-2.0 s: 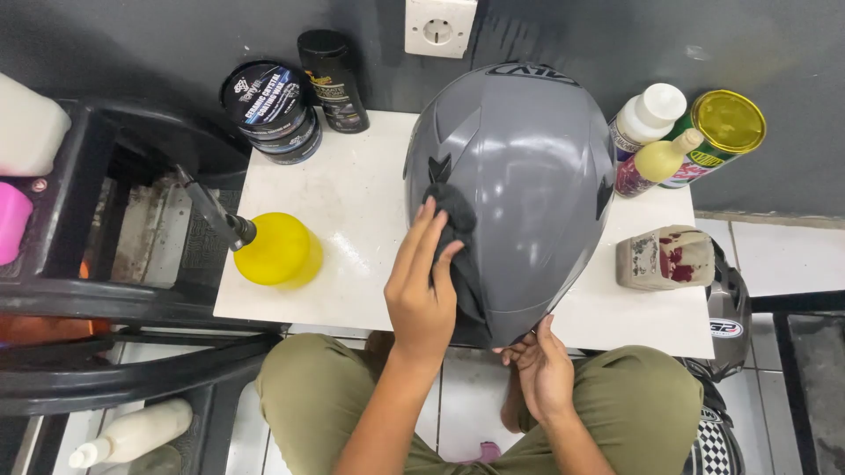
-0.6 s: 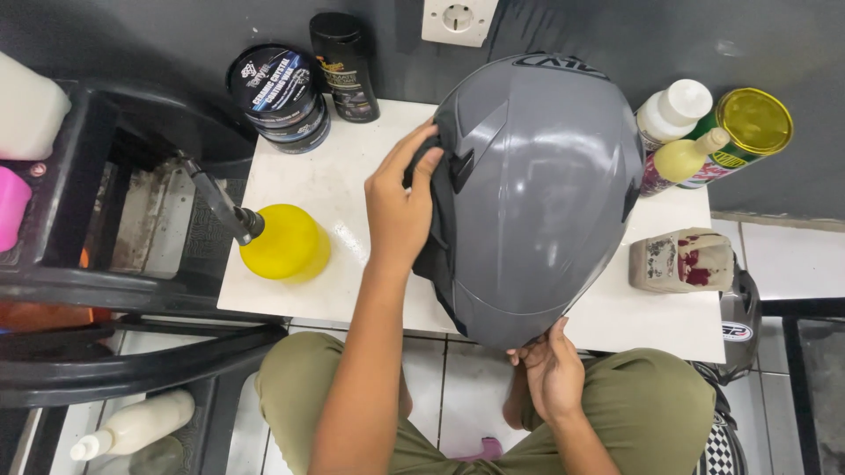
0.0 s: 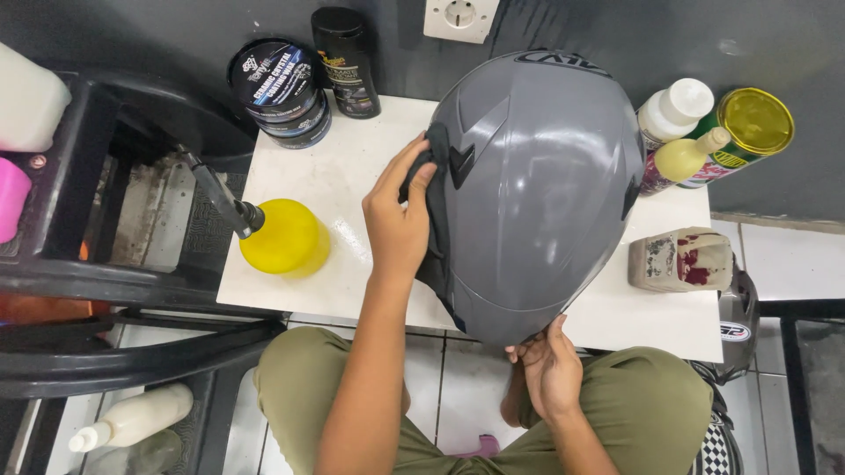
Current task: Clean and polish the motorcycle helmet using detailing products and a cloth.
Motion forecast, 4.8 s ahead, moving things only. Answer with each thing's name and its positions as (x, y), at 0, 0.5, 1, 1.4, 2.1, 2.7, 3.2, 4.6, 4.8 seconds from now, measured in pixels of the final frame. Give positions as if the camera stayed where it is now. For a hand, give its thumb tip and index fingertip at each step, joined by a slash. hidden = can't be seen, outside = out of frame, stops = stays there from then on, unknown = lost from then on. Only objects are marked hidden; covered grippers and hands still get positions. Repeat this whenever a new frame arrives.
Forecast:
dark gray polishing cloth: (432, 205) (436, 250) (438, 267) (424, 250) (462, 271) (476, 270) (494, 242) (449, 280) (431, 239)
left hand: (427, 166)/(428, 144) (425, 234)/(422, 211) (423, 259)/(417, 237) (408, 219)/(404, 203) (454, 289)/(453, 268) (472, 288)/(470, 272) (490, 260)/(491, 239) (443, 285)/(433, 264) (419, 213)/(410, 193)
right hand: (560, 316)/(541, 347) (563, 316)/(527, 323) (562, 316)/(541, 346) (561, 319)/(525, 319) (561, 319)/(527, 325) (559, 319)/(526, 321) (559, 320)/(526, 321) (562, 318)/(543, 351) (562, 316)/(536, 347)

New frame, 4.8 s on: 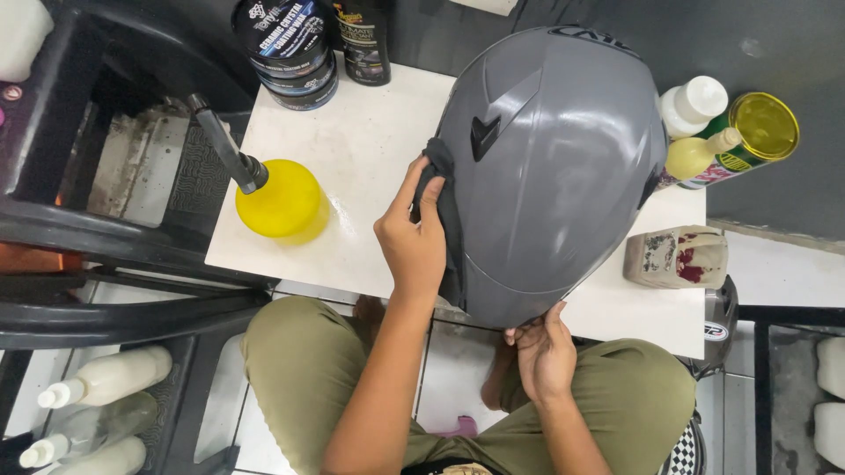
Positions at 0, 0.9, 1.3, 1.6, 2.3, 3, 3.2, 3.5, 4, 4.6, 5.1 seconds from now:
dark gray polishing cloth: (445, 211) (444, 260) (448, 231) (465, 228) (506, 213) (542, 278) (547, 289) (577, 260) (531, 271) (497, 274) (464, 264)
left hand: (436, 182)/(428, 161) (438, 254)/(428, 231) (447, 237)/(441, 211) (461, 232)/(463, 209) (496, 235)/(513, 218) (541, 303)/(556, 291) (542, 312)/(557, 301) (572, 283)/(587, 268) (513, 277)/(536, 266) (486, 279)/(495, 260) (453, 247)/(445, 223)
right hand: (561, 302)/(534, 330) (565, 305)/(527, 304) (563, 304)/(539, 331) (561, 305)/(528, 312) (558, 305)/(534, 332) (548, 309)/(507, 309) (547, 310)/(509, 308) (542, 311)/(505, 310) (552, 307)/(540, 336) (554, 306)/(520, 311) (555, 306)/(526, 330)

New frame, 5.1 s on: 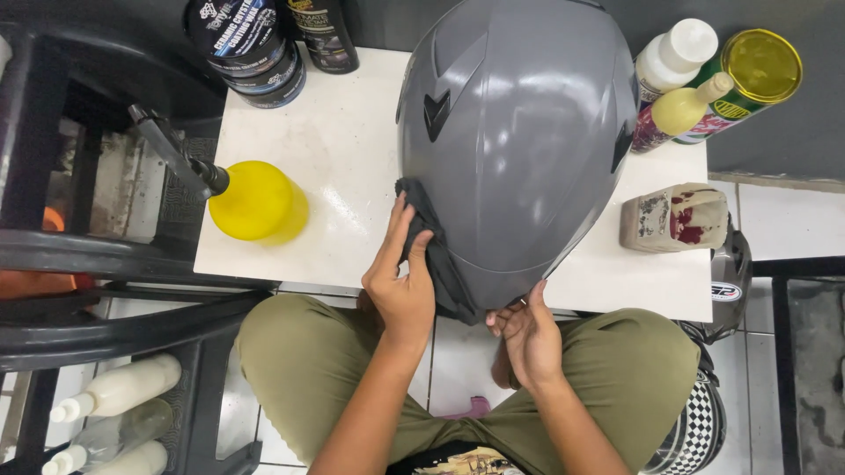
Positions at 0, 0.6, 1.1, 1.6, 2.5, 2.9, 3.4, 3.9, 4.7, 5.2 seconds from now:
dark gray polishing cloth: (434, 248) (424, 241) (416, 237) (419, 240) (457, 290) (494, 263) (541, 247) (530, 279) (531, 265) (553, 257)
left hand: (422, 232)/(409, 208) (413, 229)/(401, 204) (403, 217)/(389, 195) (411, 232)/(398, 207) (469, 313)/(466, 300) (498, 284)/(504, 271) (533, 268)/(554, 256) (513, 331)/(524, 286) (401, 248)/(437, 260) (403, 248)/(436, 257)
right hand: (542, 281)/(514, 308) (544, 281)/(508, 295) (544, 283)/(517, 319) (543, 282)/(504, 277) (543, 283)/(494, 286) (533, 288)/(491, 293) (550, 292)/(536, 271) (525, 344)/(526, 276) (533, 269)/(533, 254) (551, 264)/(558, 248)

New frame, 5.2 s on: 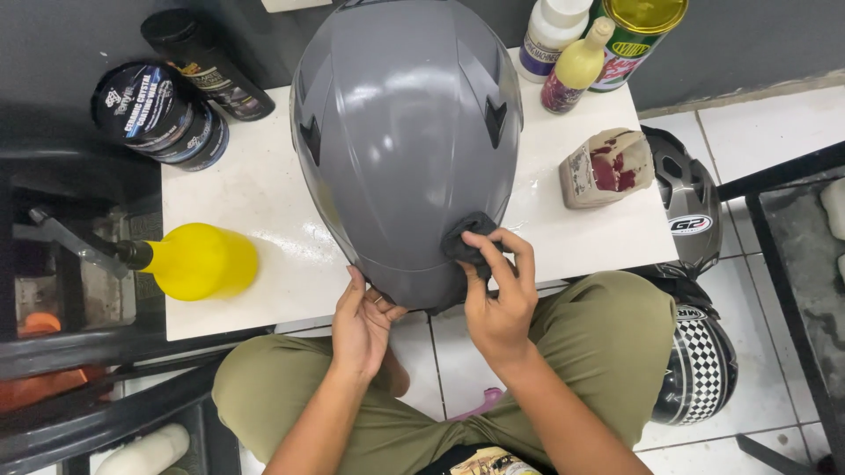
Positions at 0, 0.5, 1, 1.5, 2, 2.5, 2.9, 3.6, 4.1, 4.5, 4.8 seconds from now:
dark gray polishing cloth: (469, 245) (484, 245) (497, 242) (511, 222) (510, 211) (505, 227) (494, 251) (480, 258) (451, 278) (437, 288) (450, 312)
left hand: (350, 271)/(384, 270) (348, 281)/(379, 281) (345, 284)/(378, 284) (347, 280)/(365, 296) (345, 278)/(378, 271) (345, 280)/(372, 291) (341, 287)/(373, 287) (347, 283)/(377, 284) (357, 270)/(391, 271) (358, 271)/(396, 270) (357, 277)/(385, 284)
right hand: (471, 252)/(468, 237) (485, 249)/(488, 232) (494, 238)/(504, 219) (519, 200)/(522, 182) (518, 193)/(522, 174) (514, 215)/(521, 193) (504, 248)/(508, 224) (479, 267)/(481, 247) (447, 280)/(444, 265) (436, 285)/(436, 274) (446, 303)/(453, 290)

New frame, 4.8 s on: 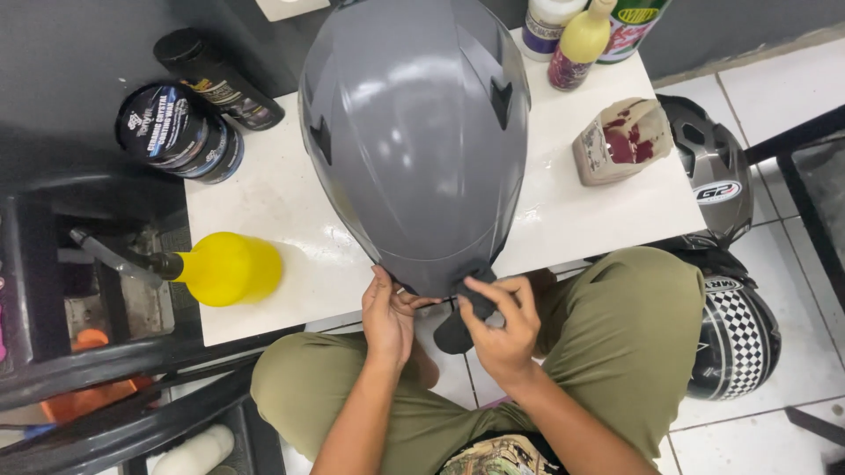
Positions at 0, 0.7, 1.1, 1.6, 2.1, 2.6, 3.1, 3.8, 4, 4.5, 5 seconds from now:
dark gray polishing cloth: (469, 301) (519, 233) (510, 253) (471, 287) (438, 288) (389, 277) (388, 279) (350, 253) (364, 279) (366, 277) (386, 297)
left hand: (375, 274)/(404, 279) (369, 278)/(402, 278) (368, 284)/(398, 283) (374, 278)/(407, 276) (388, 269)/(419, 265) (373, 278)/(364, 266) (403, 319)/(393, 291) (327, 234)/(318, 214) (353, 272)/(344, 254) (351, 274)/(345, 258) (379, 293)/(363, 280)
right hand: (464, 293)/(470, 279) (530, 204)/(533, 191) (519, 234)/(526, 219) (467, 279)/(466, 268) (453, 286)/(433, 280) (401, 274)/(379, 264) (419, 326)/(399, 275) (488, 270)/(474, 277) (490, 275)/(489, 295) (492, 277)/(494, 295) (512, 279)/(492, 272)

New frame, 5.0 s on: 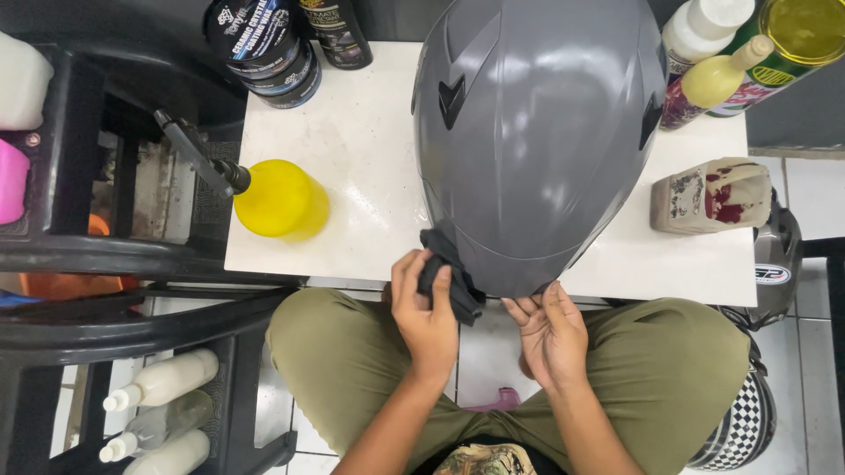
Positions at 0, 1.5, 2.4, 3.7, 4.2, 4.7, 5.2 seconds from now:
dark gray polishing cloth: (449, 274) (498, 292) (527, 288) (579, 267) (589, 259) (597, 253) (597, 254)
left hand: (444, 268)/(430, 251) (501, 296)/(501, 282) (416, 249)/(469, 257) (423, 253)/(463, 260) (409, 262)/(445, 269) stops
right hand: (555, 293)/(536, 280) (554, 300)/(576, 287) (514, 283)/(528, 268) (586, 248)/(594, 234) (606, 244)/(614, 228) (612, 241)/(617, 221) (605, 243)/(610, 228)

